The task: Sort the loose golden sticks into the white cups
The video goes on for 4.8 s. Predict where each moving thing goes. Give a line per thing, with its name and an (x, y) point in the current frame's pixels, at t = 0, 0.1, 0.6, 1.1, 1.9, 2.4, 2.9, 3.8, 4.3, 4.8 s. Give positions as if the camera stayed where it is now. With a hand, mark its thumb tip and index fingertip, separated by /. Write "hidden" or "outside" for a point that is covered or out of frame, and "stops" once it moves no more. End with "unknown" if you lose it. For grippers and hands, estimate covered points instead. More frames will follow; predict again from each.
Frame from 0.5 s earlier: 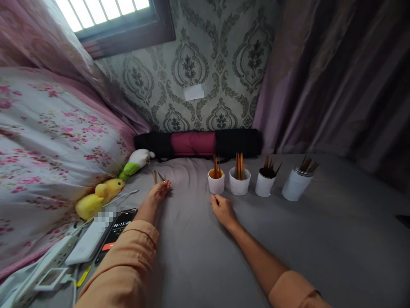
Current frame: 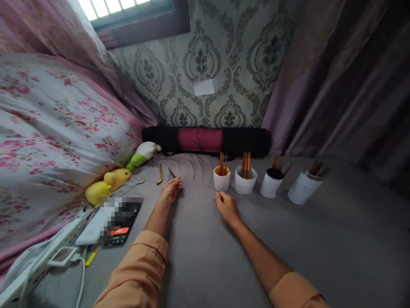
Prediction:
thin golden stick: (174, 175) (176, 177) (191, 182) (198, 187) (206, 179) (215, 185) (219, 189) (222, 190) stops
left hand: (180, 181)/(180, 178) (182, 182)/(183, 180) (198, 190)/(199, 189) (205, 196)/(207, 194) (204, 200)/(209, 195) (205, 204)/(211, 197) (205, 206)/(212, 199) (208, 205)/(213, 202) (211, 208)/(215, 202) (216, 211)/(218, 202)
right hand: (217, 193)/(216, 201) (217, 193)/(216, 201) (217, 192)/(215, 201) (216, 193)/(214, 199) (213, 196)/(211, 194) (216, 195)/(213, 191) (216, 194)/(213, 191) (218, 191)/(215, 193) (219, 190)/(217, 193) (222, 190)/(219, 194)

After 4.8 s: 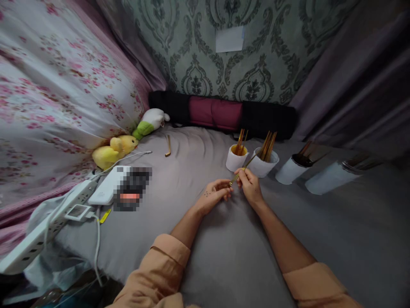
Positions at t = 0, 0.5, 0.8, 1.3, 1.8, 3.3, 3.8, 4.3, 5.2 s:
thin golden stick: (243, 169) (242, 172) (243, 173) (243, 176) (246, 174) (262, 148) (262, 132) (252, 136) (237, 140)
left hand: (231, 191)/(233, 183) (232, 191)/(233, 184) (232, 192)/(234, 186) (232, 193)/(234, 187) (232, 192)/(233, 187) (223, 183)/(226, 180) (222, 182)/(225, 178) stops
right hand: (241, 171)/(236, 175) (241, 172)/(236, 175) (242, 171)/(237, 172) (263, 159)/(253, 161) (272, 150)/(263, 152) (296, 120)/(290, 126) (295, 106)/(287, 111) (270, 112)/(265, 116) (238, 126)/(235, 130)

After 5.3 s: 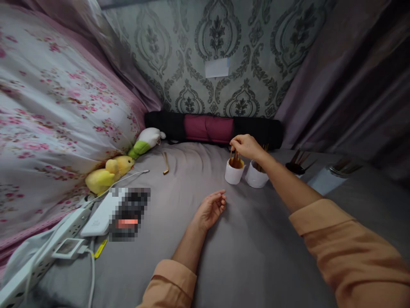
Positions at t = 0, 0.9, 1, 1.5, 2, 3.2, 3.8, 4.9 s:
left hand: (222, 196)/(225, 191) (222, 195)/(225, 191) (222, 195)/(225, 191) (222, 195)/(224, 191) (222, 195)/(224, 191) (221, 195)/(223, 191) (221, 195)/(223, 192) (195, 174)/(194, 174)
right hand: (233, 142)/(230, 147) (236, 140)/(233, 141) (235, 141)/(231, 141) (235, 142)/(232, 142) (242, 137)/(239, 137) (248, 159)/(245, 164) (232, 180)/(229, 187) (231, 186)/(230, 195)

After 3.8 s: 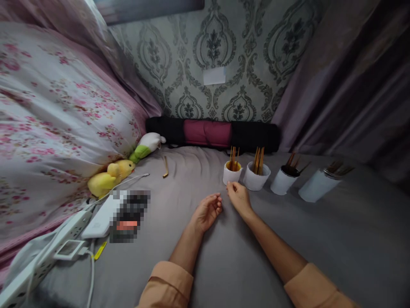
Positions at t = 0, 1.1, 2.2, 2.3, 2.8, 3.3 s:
left hand: (218, 197)/(220, 195) (193, 177)/(193, 177) (170, 173)/(168, 172) stops
right hand: (229, 182)/(226, 190) (227, 188)/(227, 198) stops

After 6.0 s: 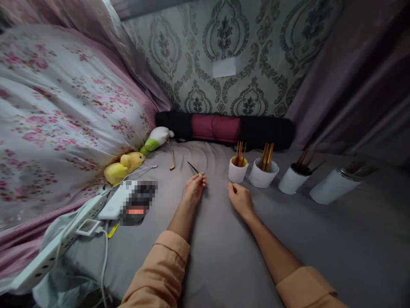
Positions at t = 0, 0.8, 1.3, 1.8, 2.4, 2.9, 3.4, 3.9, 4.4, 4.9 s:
thin golden stick: (195, 169) (208, 180) (215, 180) (222, 179) (227, 181) (224, 180) (224, 181) (230, 179) (233, 181) (237, 183)
left hand: (204, 175)/(205, 174) (217, 187)/(219, 187) (224, 193)/(227, 192) (228, 199)/(233, 196) (233, 204)/(238, 202) (233, 206)/(239, 201) (233, 202)/(234, 203) (227, 196)/(232, 196) (225, 198)/(228, 191) (229, 204)/(231, 194)
right hand: (230, 185)/(230, 194) (230, 183)/(228, 191) (231, 181)/(227, 187) (232, 179)/(227, 184) (232, 178)/(229, 184) (224, 186)/(226, 188) (224, 187)/(224, 187) (228, 184)/(227, 184) (233, 181)/(232, 180) (242, 173)/(241, 172)

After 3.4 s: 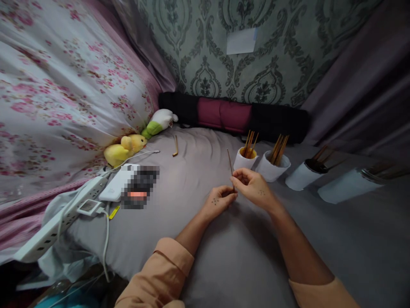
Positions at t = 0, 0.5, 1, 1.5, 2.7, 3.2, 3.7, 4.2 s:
thin golden stick: (232, 172) (238, 171) (241, 173) (246, 175) (252, 173) (270, 157) (286, 133) (265, 139)
left hand: (239, 195)/(240, 195) (234, 188)/(238, 188) (232, 190)/(235, 183) (235, 197)/(238, 186) (232, 189)/(233, 186) (224, 183)/(227, 181) stops
right hand: (233, 179)/(232, 178) (237, 176)/(235, 176) (242, 173)/(241, 172) (253, 166)/(251, 165) (281, 154)/(276, 157) (310, 132)/(305, 138) (318, 111)/(310, 117) (283, 119)/(278, 123)

